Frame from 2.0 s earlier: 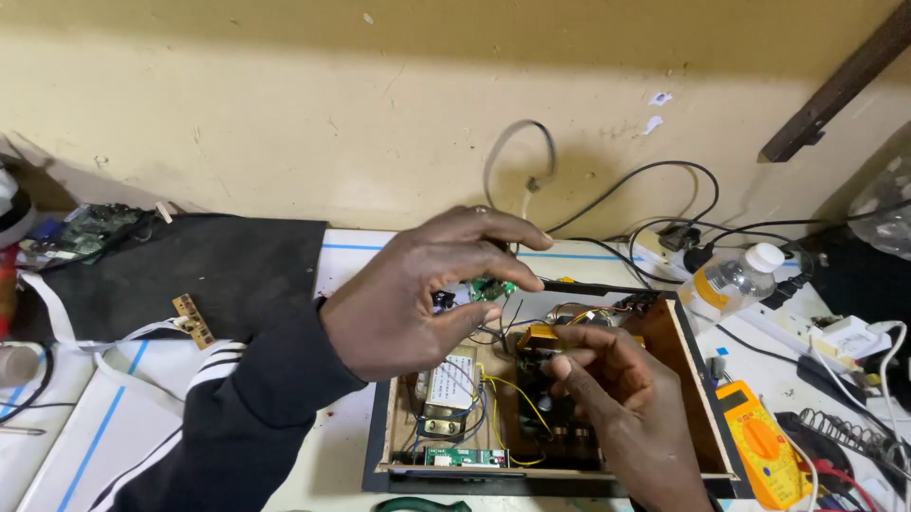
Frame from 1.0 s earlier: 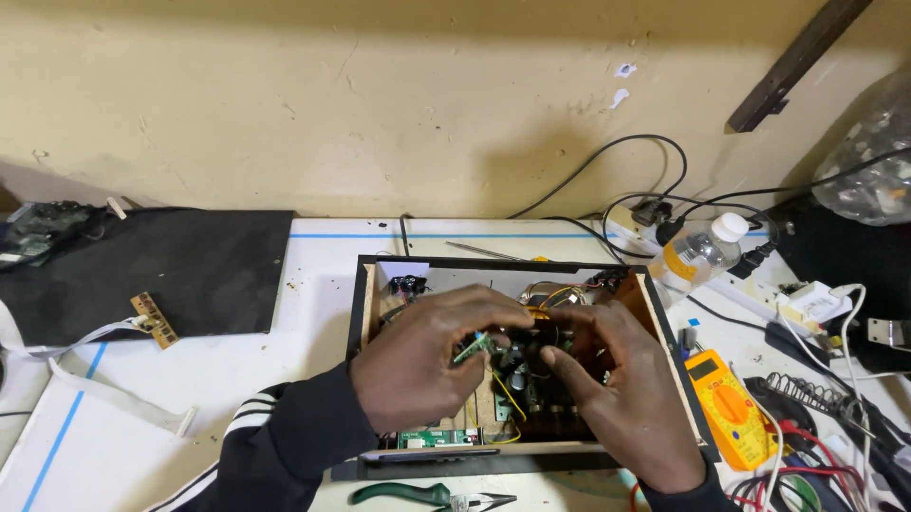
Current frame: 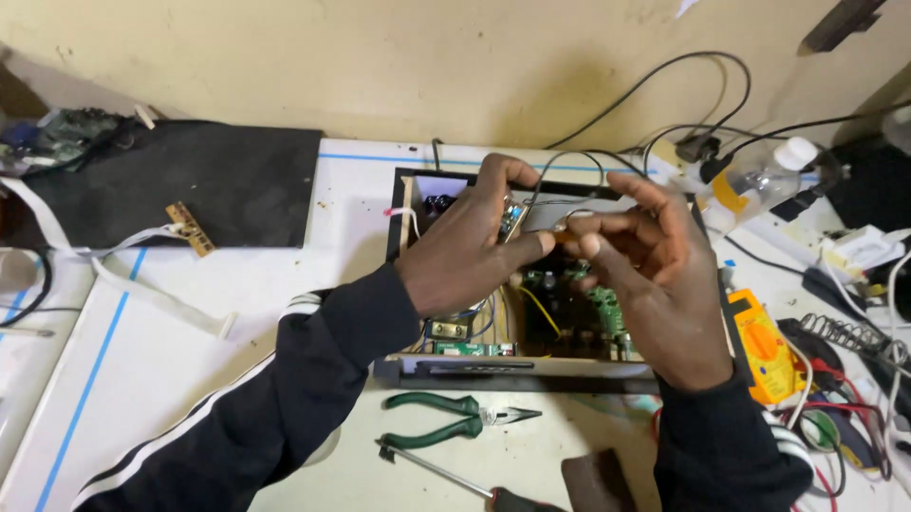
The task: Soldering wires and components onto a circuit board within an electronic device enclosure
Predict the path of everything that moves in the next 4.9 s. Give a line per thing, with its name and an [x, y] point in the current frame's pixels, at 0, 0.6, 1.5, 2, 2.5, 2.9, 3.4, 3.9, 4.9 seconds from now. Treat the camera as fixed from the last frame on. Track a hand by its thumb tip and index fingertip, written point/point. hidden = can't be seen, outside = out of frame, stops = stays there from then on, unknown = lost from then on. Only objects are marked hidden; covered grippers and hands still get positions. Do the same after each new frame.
small green circuit board with wires: [510, 219] [503, 279] [425, 267] stops
open wooden amplifier enclosure: [548, 284] [548, 284] [548, 284] [548, 284] [548, 292] [487, 251] [481, 239] stops
soldering iron with glowing clear handle: hidden outside hidden hidden [901, 406] [719, 326] [818, 424] [730, 420] [659, 403]
dark brown sandpaper piece: [598, 482] [598, 482] [598, 482] [598, 482] [598, 482] [598, 482] [645, 441] [658, 349] [658, 332]
left hand: [548, 236]/[530, 193] [551, 295]/[536, 219] [520, 282]/[535, 244] [613, 510]/[624, 500] [618, 406]/[652, 363] [479, 332]/[548, 295] [636, 443]/[631, 432] [653, 412]/[657, 373] [643, 389]/[651, 367]
right hand: [589, 241]/[612, 185] outside/[899, 435] unknown

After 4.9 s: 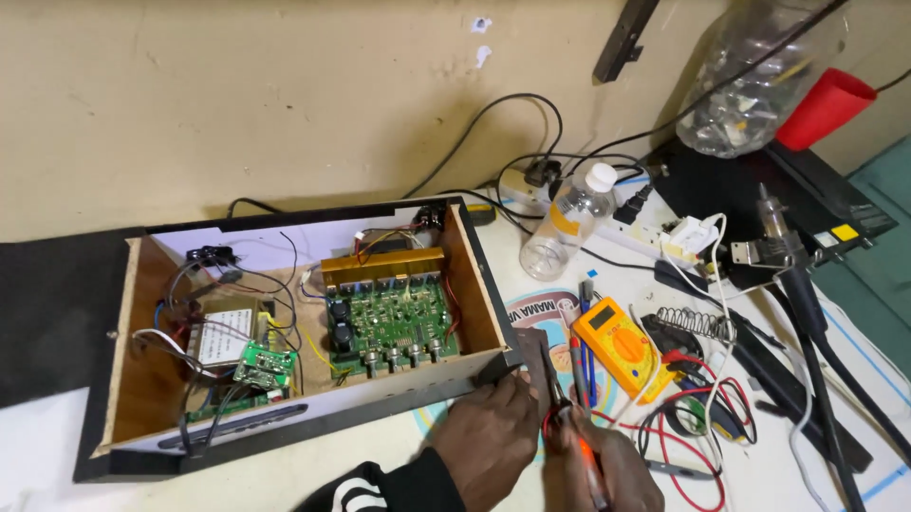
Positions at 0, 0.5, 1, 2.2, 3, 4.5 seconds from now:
soldering iron with glowing clear handle: [567, 420] [664, 453] [652, 454] [663, 447] hidden [493, 278]
solder wire spool: outside outside outside outside outside [350, 309]
dark brown sandpaper piece: [531, 364] [534, 371] [533, 366] [524, 390] [524, 390] hidden
left hand: [528, 427]/[534, 400] [516, 436]/[531, 402] [518, 434]/[533, 402] [514, 472]/[541, 434] outside/[196, 499] [392, 302]/[406, 283]
right hand: [576, 402]/[570, 442] [710, 468]/[674, 441] [693, 475]/[665, 443] [688, 464]/[674, 433] unknown

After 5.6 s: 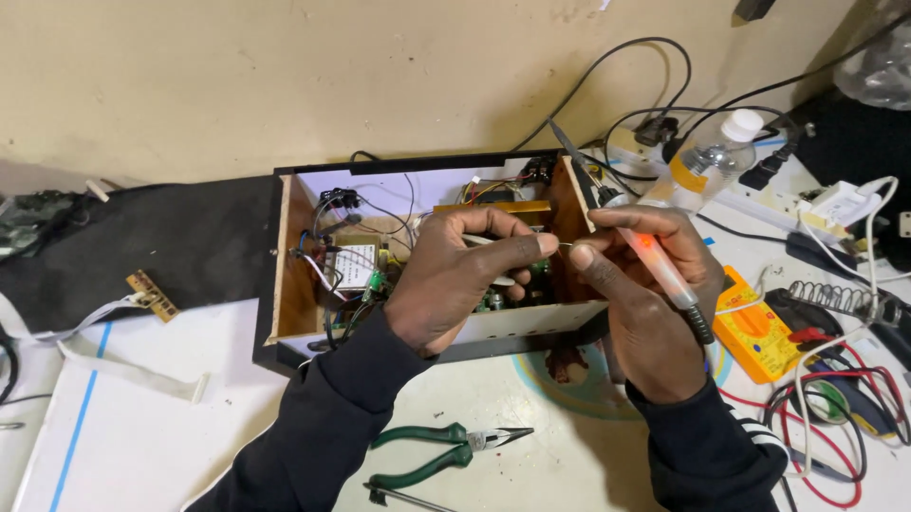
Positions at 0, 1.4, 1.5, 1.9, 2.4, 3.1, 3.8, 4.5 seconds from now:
soldering iron with glowing clear handle: [629, 228] [672, 254] [672, 253] [672, 253] [672, 254] [746, 381] [807, 418] [714, 297]
solder wire spool: [491, 257] [464, 234] [464, 232] [463, 233] [464, 234] hidden hidden [484, 266]
dark brown sandpaper piece: hidden hidden hidden hidden hidden [640, 326] [646, 332] [616, 341]
left hand: [551, 240]/[524, 257] [520, 210]/[508, 229] [520, 210]/[509, 229] [519, 209]/[508, 228] [520, 211]/[511, 228] [628, 415]/[653, 369] [636, 420]/[635, 378] [531, 263]/[528, 270]
right hand: [576, 252]/[603, 216] [702, 242]/[692, 259] [703, 242]/[693, 257] [703, 243]/[695, 255] [703, 243]/[696, 256] [735, 379]/[749, 374] [799, 431]/[783, 429] [749, 290]/[711, 283]

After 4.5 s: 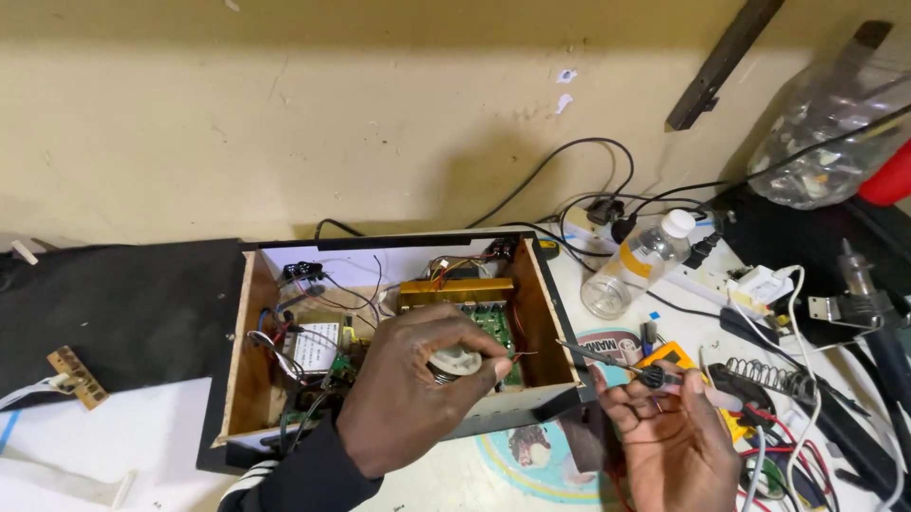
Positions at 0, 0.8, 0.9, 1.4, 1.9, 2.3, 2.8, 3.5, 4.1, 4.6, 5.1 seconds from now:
soldering iron with glowing clear handle: [665, 380] [647, 382] stops
right hand: [695, 375]/[661, 366] [679, 375]/[653, 392] [678, 376]/[651, 393] [676, 376]/[650, 392] [676, 376]/[653, 391] [677, 377]/[654, 393] [677, 377]/[652, 393] [677, 380]/[655, 392] [676, 390]/[654, 377] stops

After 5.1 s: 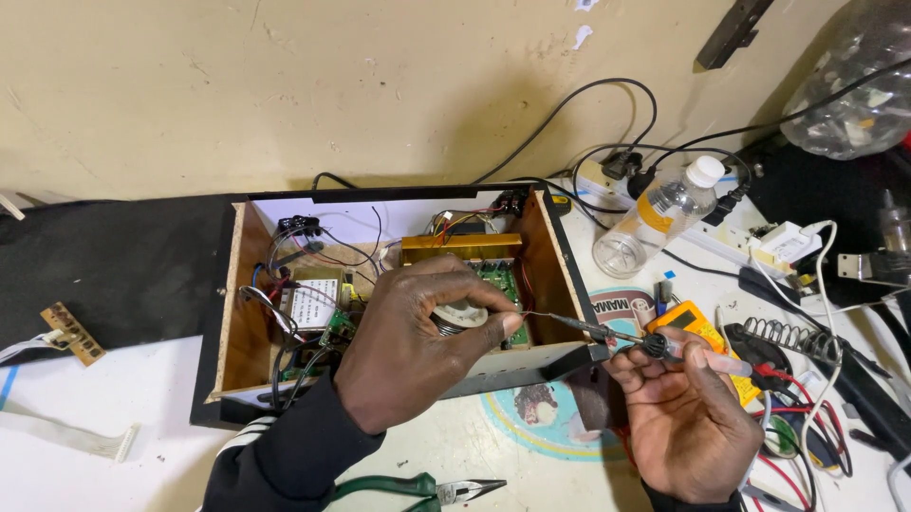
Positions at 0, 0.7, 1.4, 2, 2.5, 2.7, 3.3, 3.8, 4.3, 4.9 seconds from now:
soldering iron with glowing clear handle: [665, 347] [665, 348] [750, 419] [672, 436] [780, 305] [664, 182] [588, 183] stops
solder wire spool: [460, 314] [461, 314] hidden hidden [545, 367] [418, 102] [401, 158] [394, 156] [397, 158] [400, 162]
dark brown sandpaper piece: [596, 398] [596, 398] [596, 398] [611, 381] [584, 392] stops
left hand: [519, 315]/[514, 317] [518, 315]/[514, 315] [624, 470]/[615, 458] [610, 498]/[598, 438] [617, 393]/[588, 395] [485, 134]/[480, 120] [451, 170]/[451, 165] [445, 175]/[448, 173] stops
right hand: [700, 351]/[668, 333] [699, 352]/[668, 335] [746, 405]/[766, 408] [666, 436]/[668, 445] [805, 332]/[782, 279] [700, 162]/[656, 180] [619, 158]/[594, 187] stops

